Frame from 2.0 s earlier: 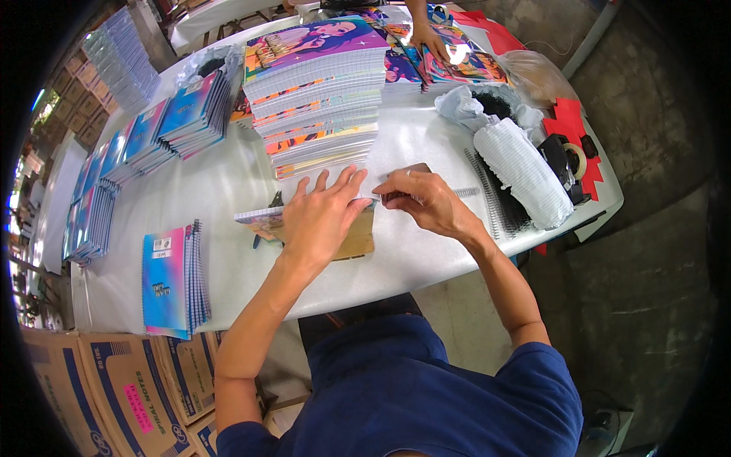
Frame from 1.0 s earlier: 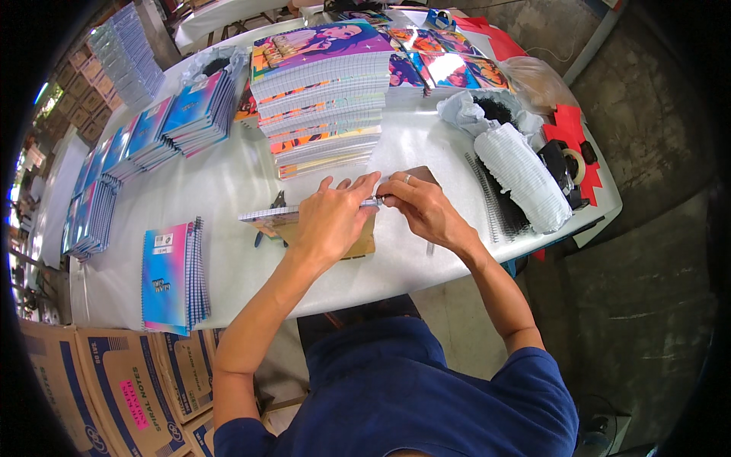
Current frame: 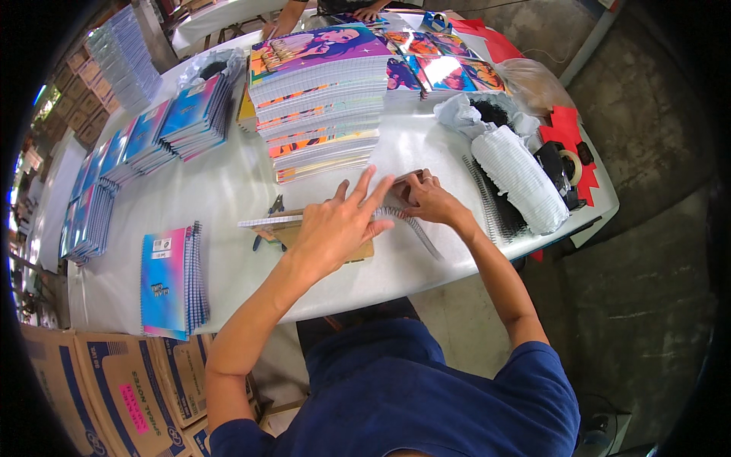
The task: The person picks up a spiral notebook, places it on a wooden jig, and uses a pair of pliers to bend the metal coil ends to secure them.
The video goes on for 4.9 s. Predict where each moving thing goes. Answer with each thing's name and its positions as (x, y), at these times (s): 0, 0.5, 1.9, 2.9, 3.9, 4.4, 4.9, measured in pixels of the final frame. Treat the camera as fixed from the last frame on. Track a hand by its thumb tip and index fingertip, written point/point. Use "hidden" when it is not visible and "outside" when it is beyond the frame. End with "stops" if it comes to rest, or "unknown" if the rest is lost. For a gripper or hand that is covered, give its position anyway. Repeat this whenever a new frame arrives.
Glam Girl notebook: (295, 219) (276, 219) (325, 209) (311, 209) (332, 206) (256, 166) (291, 165)
metal spiral coil: (413, 226) (410, 199) (381, 188) (336, 194) (338, 194) (254, 126) (294, 156)
brown rubbing pad: (410, 185) (379, 178) (327, 186) (292, 178) (290, 186) (403, 182) (403, 182)
blue-handled pliers: (274, 209) (274, 209) (274, 209) (274, 209) (274, 209) (274, 209) (272, 235)
left hand: (386, 224)/(386, 182) (363, 213)/(351, 148) (320, 216)/(299, 151) (287, 214)/(227, 173) (284, 208)/(250, 180) (192, 131)/(212, 107) (287, 192)/(258, 137)
right hand: (405, 213)/(409, 183) (405, 173)/(381, 172) (350, 180)/(335, 184) (325, 158)/(311, 171) (312, 177)/(307, 182) (436, 166)/(440, 153) (256, 235)/(253, 213)

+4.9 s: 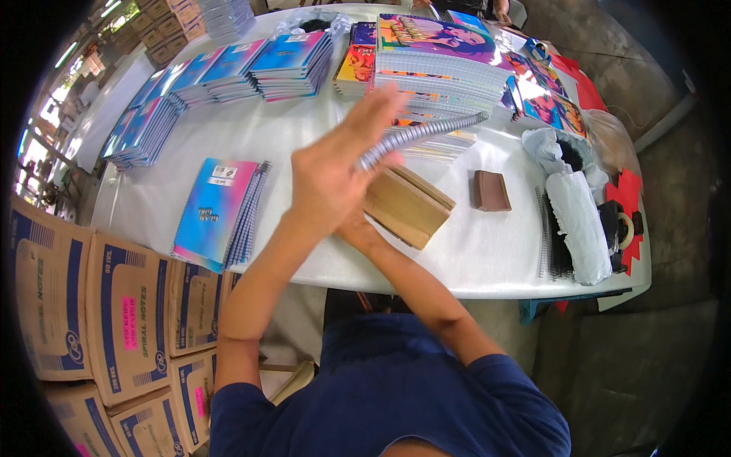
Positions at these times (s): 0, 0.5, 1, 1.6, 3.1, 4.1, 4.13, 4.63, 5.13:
Glam Girl notebook: (417, 137) (403, 186) (404, 188) (394, 187) (218, 208) stops
Glam Girl notebook: (440, 38) (440, 38) (440, 38) (440, 38) (468, 61) (420, 187) (415, 185) (399, 184) (399, 184)
metal spiral coil: (419, 130) (450, 212) (443, 212) (443, 207) (241, 215) stops
blue-handled pliers: (333, 208) (334, 224) (424, 291) (432, 282) (486, 222) stops
tan slotted jig: (405, 206) (405, 206) (405, 206) (405, 206) (405, 206) (414, 211) (411, 210) (453, 216) (453, 216)
left hand: (400, 161)/(395, 99) (430, 252)/(443, 216) (423, 245)/(438, 204) (400, 233)/(432, 200) (369, 78)/(354, 47) (377, 198)/(364, 168) (374, 202)/(357, 168) (298, 172)/(267, 142) (359, 160)/(347, 113)
right hand: (324, 195)/(328, 172) (344, 238)/(346, 213) (417, 301)/(417, 275) (436, 284)/(421, 271) (520, 105)/(541, 126) (431, 220)/(457, 189) (428, 219)/(453, 187) (537, 198)/(544, 199) (538, 195)/(542, 193)

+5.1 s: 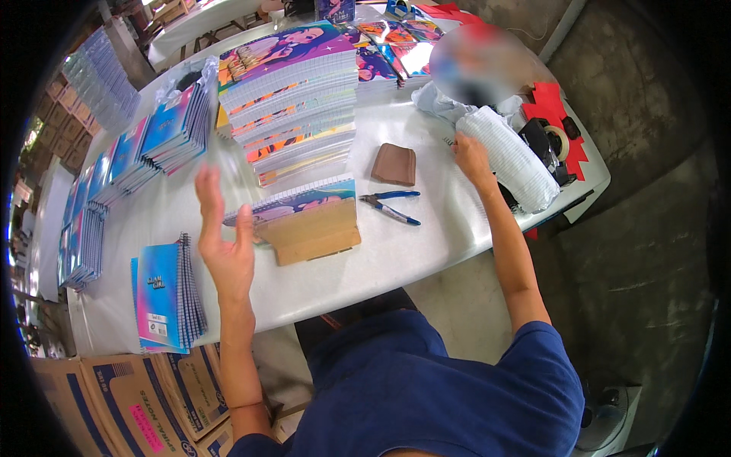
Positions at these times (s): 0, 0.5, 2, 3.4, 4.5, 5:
Glam Girl notebook: (292, 206) (258, 219) (271, 221) (259, 222) (303, 204) (302, 203)
metal spiral coil: (456, 144) (405, 158) (421, 164) (389, 167) (368, 182) (365, 179)
brown rubbing pad: (394, 165) (394, 165) (394, 165) (354, 163) (323, 182) (305, 184)
left hand: (243, 205)/(212, 169) (343, 184)/(334, 144) (347, 200)/(352, 165) (345, 198)/(317, 133) (327, 202)/(286, 136) (308, 206)/(269, 144)
right hand: (454, 148)/(457, 144) (392, 162)/(380, 152) (368, 195)/(358, 177) (374, 155)/(358, 157) (350, 173)/(341, 179) (329, 181)/(329, 185)

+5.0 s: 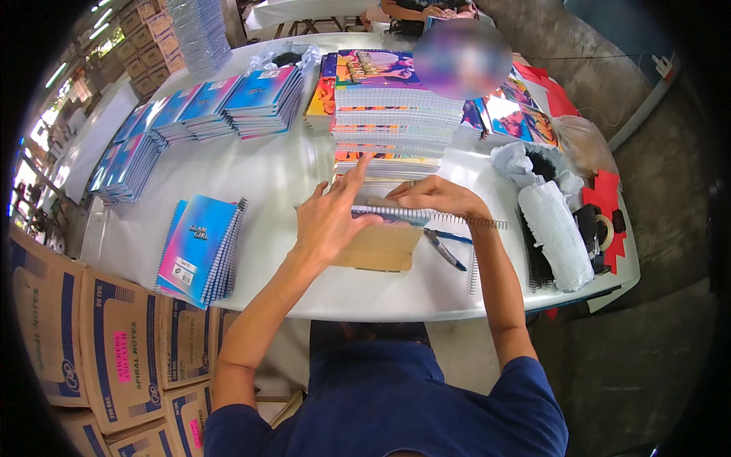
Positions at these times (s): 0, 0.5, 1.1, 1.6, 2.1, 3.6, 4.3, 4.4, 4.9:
Glam Girl notebook: (371, 216) (371, 215) (365, 216) (366, 213) (374, 213) (359, 209) (229, 197) (187, 198) (213, 193)
metal spiral coil: (220, 251) (220, 251) (220, 251) (220, 251) (220, 251) (400, 224) (210, 193) (179, 201) (157, 192)
metal spiral coil: (434, 216) (414, 206) (396, 209) (381, 207) (380, 202) (399, 223) (197, 204) (164, 214) (151, 196)
brown rubbing pad: (383, 201) (374, 197) (367, 186) (354, 188) (345, 190) (473, 193) stops
blue-handled pliers: (443, 244) (443, 244) (443, 244) (443, 244) (443, 244) (399, 273) (448, 227) (439, 230) (447, 242)
left hand: (377, 222)/(367, 153) (362, 221)/(353, 152) (341, 211)/(299, 151) (325, 211)/(294, 170) (325, 208)/(288, 172) (382, 254)/(386, 217) (208, 218)/(193, 178) (173, 228)/(160, 194) (152, 216)/(174, 180)
right hand: (403, 206)/(399, 209) (383, 204)/(379, 201) (381, 170)/(370, 190) (369, 194)/(367, 194) (358, 188)/(364, 200) (398, 289)/(403, 263) (445, 230)/(445, 221) (445, 234)/(444, 222) (240, 219)/(240, 187)

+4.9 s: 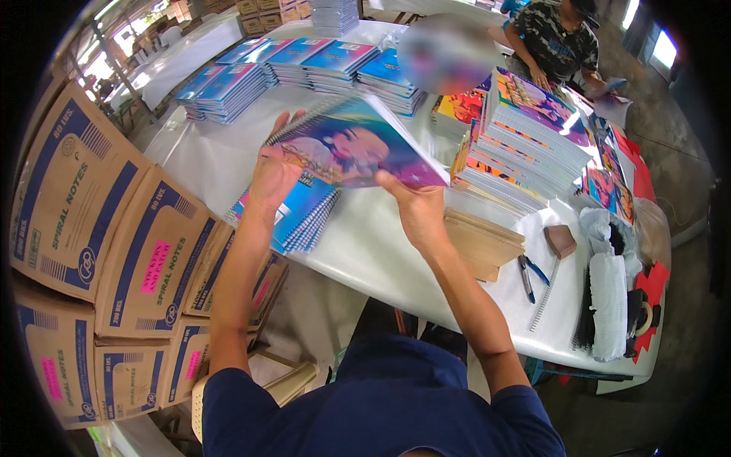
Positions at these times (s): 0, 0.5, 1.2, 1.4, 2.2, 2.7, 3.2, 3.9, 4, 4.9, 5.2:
Glam Girl notebook: (354, 145) (289, 193) (297, 190) stops
Glam Girl notebook: (539, 106) (539, 106) (542, 117) (540, 114) (523, 220) (485, 229) (506, 235) (458, 216) (457, 217) (460, 220) (464, 221)
metal spiral coil: (306, 118) (321, 210) (322, 202) stops
metal spiral coil: (306, 118) (320, 209) (322, 202) stops
metal spiral coil: (544, 297) (544, 297) (544, 297) (544, 297) (544, 297) (544, 297) (563, 267) (537, 252) (532, 254) (529, 256) (551, 285)
left hand: (269, 141)/(300, 116) (275, 178)/(276, 156) (287, 131)/(278, 97) (356, 129)/(351, 87) (473, 200)/(470, 198) (451, 222)/(430, 176) (515, 244)/(531, 184) (524, 258)/(539, 231) (523, 258)/(538, 232) (521, 263)/(545, 238) (524, 274)/(545, 241)
right hand: (373, 182)/(382, 151) (350, 198)/(350, 184) (579, 132)/(590, 148) (572, 127)/(581, 144) (539, 243)/(544, 233) (502, 271)/(501, 251) (553, 273)/(560, 269) (536, 256)/(535, 245) (534, 260)/(531, 251) (536, 261)/(539, 257) (548, 245)/(559, 229)

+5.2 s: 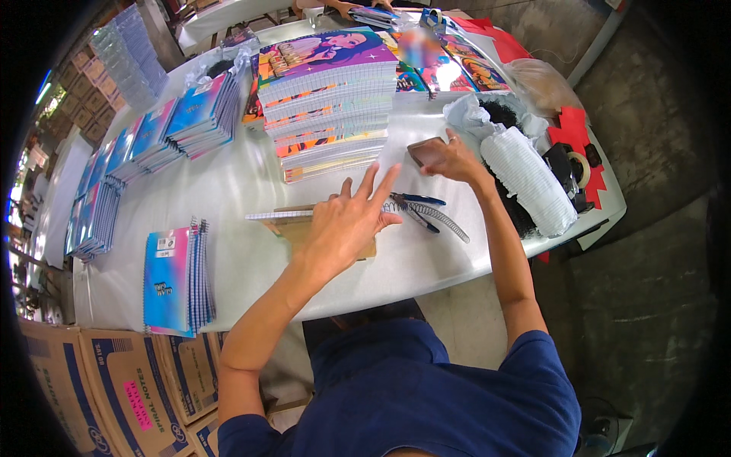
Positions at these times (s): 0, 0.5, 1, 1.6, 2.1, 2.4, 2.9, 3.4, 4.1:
Glam Girl notebook: (299, 215) (282, 215) (311, 208) (332, 207) (322, 209) (322, 210) (322, 208) (336, 204) (336, 200)
metal spiral coil: (432, 213) (433, 218) (397, 195) (401, 198) (373, 193) (367, 193) (353, 191) (347, 191) (347, 186)
brown rubbing pad: (426, 153) (388, 183) (370, 182) (369, 171) (334, 175) (311, 189) (310, 187) (298, 186) (396, 153)
left hand: (395, 220)/(397, 175) (374, 214)/(362, 146) (367, 213)/(347, 140) (348, 214)/(322, 140) (320, 213)/(291, 145) (310, 217)/(283, 150) (297, 213)/(245, 156) (297, 208)/(253, 171) (270, 182)/(286, 170)
right hand: (426, 166)/(429, 143) (416, 188)/(390, 180) (384, 188)/(369, 186) (391, 165)/(364, 174) (380, 153)/(333, 167) (338, 179)/(319, 184) (326, 186)/(322, 187) (323, 190)/(316, 187) (407, 162)/(399, 154)

